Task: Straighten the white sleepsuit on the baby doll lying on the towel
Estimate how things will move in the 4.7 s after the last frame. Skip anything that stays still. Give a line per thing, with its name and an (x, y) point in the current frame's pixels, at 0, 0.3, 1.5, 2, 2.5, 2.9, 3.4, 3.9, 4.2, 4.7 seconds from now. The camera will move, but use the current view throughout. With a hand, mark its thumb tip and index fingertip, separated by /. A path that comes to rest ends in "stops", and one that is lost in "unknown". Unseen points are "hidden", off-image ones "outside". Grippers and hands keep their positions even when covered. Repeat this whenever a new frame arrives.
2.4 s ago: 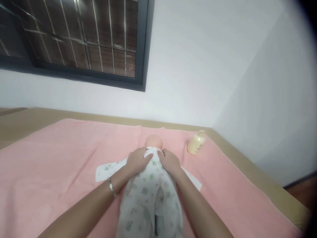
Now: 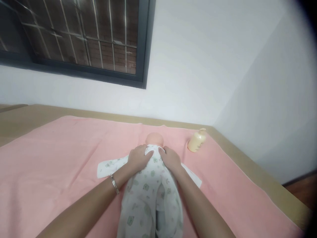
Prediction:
left hand: (152, 150)/(149, 153) (153, 150)/(148, 154) (153, 150)/(148, 155) (153, 150)/(148, 154) (153, 150)/(148, 155) (151, 150)/(148, 149) (172, 190)/(173, 190) (171, 191)/(175, 189) (171, 192)/(174, 190) (170, 192)/(172, 191)
right hand: (160, 147)/(163, 154) (160, 147)/(163, 154) (161, 147)/(163, 154) (160, 147)/(163, 154) (161, 147)/(163, 154) (161, 147)/(163, 154) (161, 147)/(160, 135) (150, 158)/(146, 147) (151, 156)/(151, 141) (150, 157)/(148, 145)

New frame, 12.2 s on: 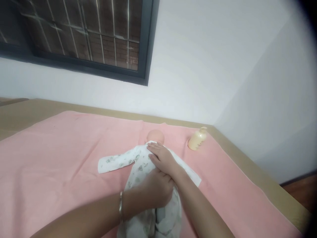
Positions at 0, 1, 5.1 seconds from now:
baby doll in white patterned sleepsuit: (152, 180) (151, 173) (151, 173)
left hand: (170, 187)/(171, 187) (181, 136)/(185, 142) (158, 152)/(177, 158)
right hand: (151, 155)/(146, 148) (197, 140)/(199, 128) (151, 197)/(149, 164)

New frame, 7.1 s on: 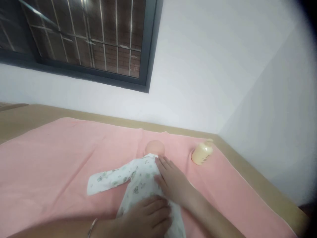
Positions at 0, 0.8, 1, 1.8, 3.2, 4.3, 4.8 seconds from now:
baby doll in white patterned sleepsuit: (149, 198) (149, 198) (149, 199) (150, 198) (150, 196) (147, 209) (145, 205)
left hand: (167, 231)/(172, 220) (166, 231)/(172, 221) (166, 229)/(172, 218) (165, 229)/(171, 219) (167, 227)/(170, 222) outside/(171, 227) outside/(169, 227)
right hand: (156, 176)/(156, 159) (151, 186)/(141, 175) (157, 179)/(158, 161) (150, 180)/(144, 166) (152, 179)/(148, 160) (151, 176)/(149, 161) (150, 176)/(148, 161)

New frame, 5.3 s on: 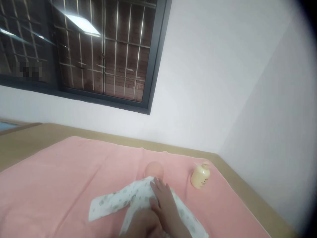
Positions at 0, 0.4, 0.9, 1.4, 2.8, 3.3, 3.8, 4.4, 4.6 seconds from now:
baby doll in white patterned sleepsuit: (149, 216) (149, 217) (150, 215) (149, 221) (150, 232) stops
left hand: (159, 210)/(160, 220) (151, 184)/(149, 181) (152, 180)/(148, 188) (152, 184)/(146, 186) (153, 185)/(150, 188) (153, 188)/(150, 187) stops
right hand: (154, 200)/(152, 184) (158, 195)/(157, 186) (160, 184)/(160, 190) (161, 180)/(161, 190) (158, 187)/(160, 196) (160, 185)/(161, 192) (159, 186)/(159, 192) (158, 189)/(159, 198) (159, 187)/(161, 194)

